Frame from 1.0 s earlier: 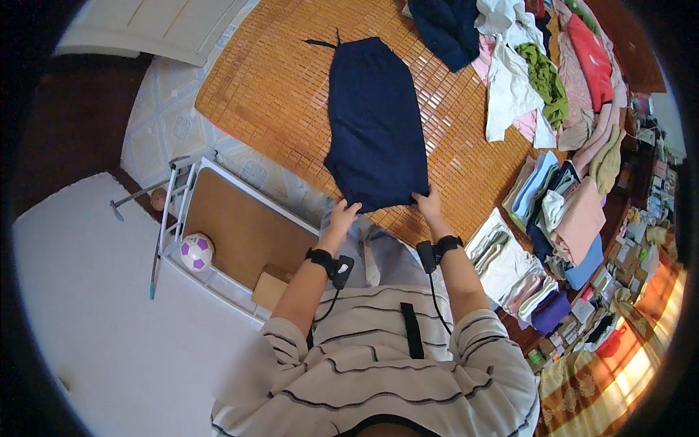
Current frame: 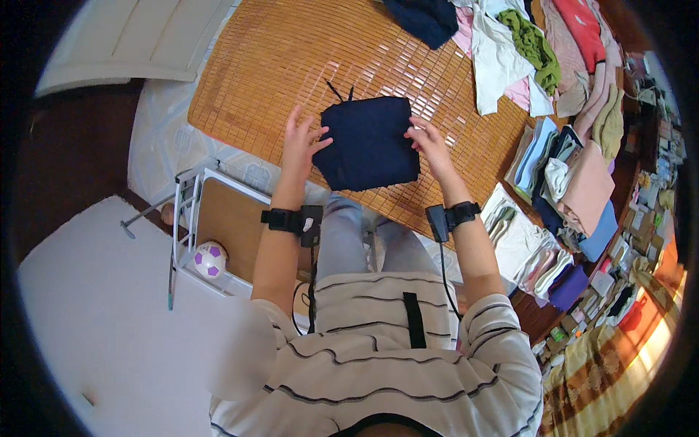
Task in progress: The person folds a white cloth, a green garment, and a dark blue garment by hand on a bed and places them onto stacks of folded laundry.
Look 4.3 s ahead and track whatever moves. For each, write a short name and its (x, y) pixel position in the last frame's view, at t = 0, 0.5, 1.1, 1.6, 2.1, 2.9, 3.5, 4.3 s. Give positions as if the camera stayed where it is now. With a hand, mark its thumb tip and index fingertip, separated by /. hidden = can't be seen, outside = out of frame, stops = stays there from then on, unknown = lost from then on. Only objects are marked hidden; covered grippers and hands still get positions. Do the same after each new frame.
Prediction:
navy blue pants: (368, 142) (372, 143) (382, 160) (387, 157) (464, 250) (520, 249) stops
left hand: (314, 119)/(307, 110) (351, 162)/(321, 139) (342, 155)/(324, 158) (330, 117)/(333, 119) (435, 207)/(438, 211) (499, 240)/(497, 224) (497, 254)/(518, 229) (419, 194)/(408, 172)
right hand: (415, 129)/(412, 122) (403, 163)/(415, 164) (401, 180)/(411, 176) (395, 181)/(418, 157) (486, 280)/(501, 241) (533, 242)/(545, 241) (511, 234)/(530, 227) (498, 214)/(513, 202)

